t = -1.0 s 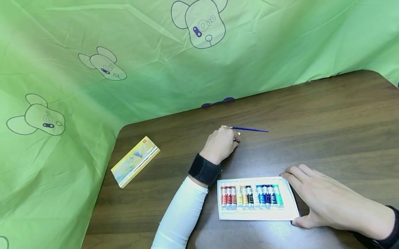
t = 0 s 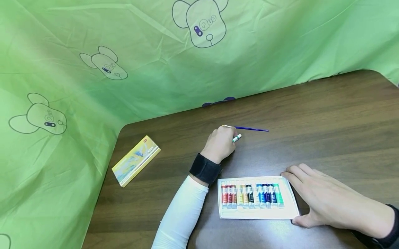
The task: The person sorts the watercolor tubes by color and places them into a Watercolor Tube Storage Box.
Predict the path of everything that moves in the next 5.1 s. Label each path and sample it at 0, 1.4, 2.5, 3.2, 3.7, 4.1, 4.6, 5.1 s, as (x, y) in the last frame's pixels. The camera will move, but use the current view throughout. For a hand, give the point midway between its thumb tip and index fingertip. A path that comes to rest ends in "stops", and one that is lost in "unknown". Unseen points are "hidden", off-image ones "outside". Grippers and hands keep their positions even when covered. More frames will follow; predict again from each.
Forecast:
green watercolor tube: (236, 139) (244, 146) hidden hidden hidden hidden hidden (288, 201)
left hand: (238, 141) (249, 148) (286, 198) (293, 204) (291, 200) (292, 198) (292, 195) (289, 193)

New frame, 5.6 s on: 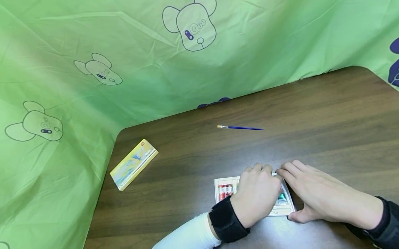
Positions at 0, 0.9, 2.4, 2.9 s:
left hand: (284, 188) (280, 191) (241, 134) (241, 129)

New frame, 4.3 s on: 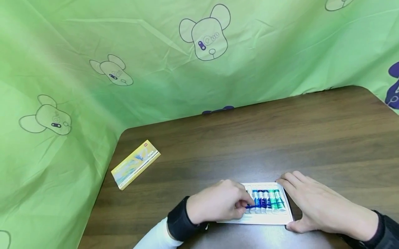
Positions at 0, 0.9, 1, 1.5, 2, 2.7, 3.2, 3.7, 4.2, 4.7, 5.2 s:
blue paintbrush: (251, 206) (259, 218) (259, 218) (258, 218) (259, 219) (259, 218) (259, 218) (253, 219) stops
left hand: (253, 209) (258, 224) (257, 223) (258, 224) (256, 227) (256, 226) (256, 226) (179, 150) (141, 160) (136, 166) (133, 167)

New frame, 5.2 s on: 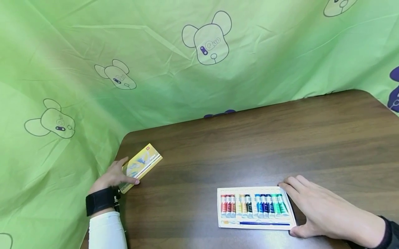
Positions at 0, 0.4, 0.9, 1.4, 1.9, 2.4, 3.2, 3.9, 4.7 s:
green watercolor tube: (281, 204) (281, 204) (280, 203) (280, 204) (280, 203) (281, 202) (287, 196) (283, 196) (285, 192)
blue paintbrush: (256, 223) (256, 223) (255, 223) (254, 222) (253, 221) (255, 219) (259, 211) (252, 204) (254, 200)
white tray of watercolor tubes: (255, 207) (255, 207) (255, 208) (253, 207) (253, 206) (255, 204) (260, 196) (256, 190) (257, 187)
yellow watercolor box sleeve: (138, 167) (139, 168) (139, 167) (140, 165) (144, 160) (154, 162) (167, 162) (184, 165) (195, 171)
left hand: (135, 170) (132, 173) (134, 173) (139, 173) (143, 170) (151, 171) (163, 169) (179, 167) (192, 170)
right hand: (288, 210) (287, 211) (284, 209) (279, 209) (279, 209) (280, 207) (285, 201) (281, 203) (282, 200)

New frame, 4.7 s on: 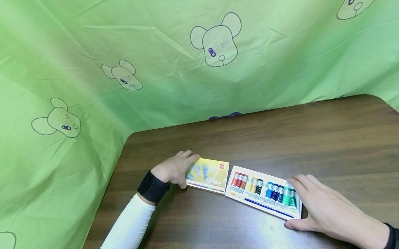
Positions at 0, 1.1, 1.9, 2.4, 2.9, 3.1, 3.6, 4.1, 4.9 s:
yellow watercolor box sleeve: (201, 174) (205, 175) (207, 177) stops
left hand: (196, 173) (200, 174) (203, 175) (204, 176) (226, 184) (235, 187) stops

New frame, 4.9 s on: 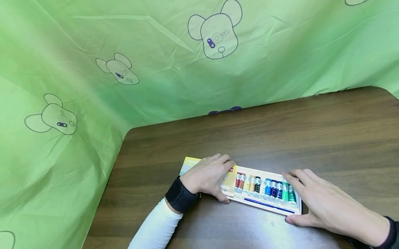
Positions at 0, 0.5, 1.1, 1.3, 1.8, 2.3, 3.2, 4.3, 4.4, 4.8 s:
green watercolor tube: (292, 194) (291, 195) (289, 193) (289, 193) (288, 193) (288, 193) (289, 186) (282, 187) stops
yellow watercolor box sleeve: (207, 176) (209, 177) (210, 178) (210, 178) (216, 178) (223, 180) (229, 186) (229, 189) stops
left hand: (237, 184) (239, 185) (240, 185) (240, 185) (247, 188) (254, 189) (221, 189) (250, 192) stops
right hand: (289, 199) (287, 199) (287, 198) (286, 198) (285, 199) (285, 198) (293, 191) (287, 192) stops

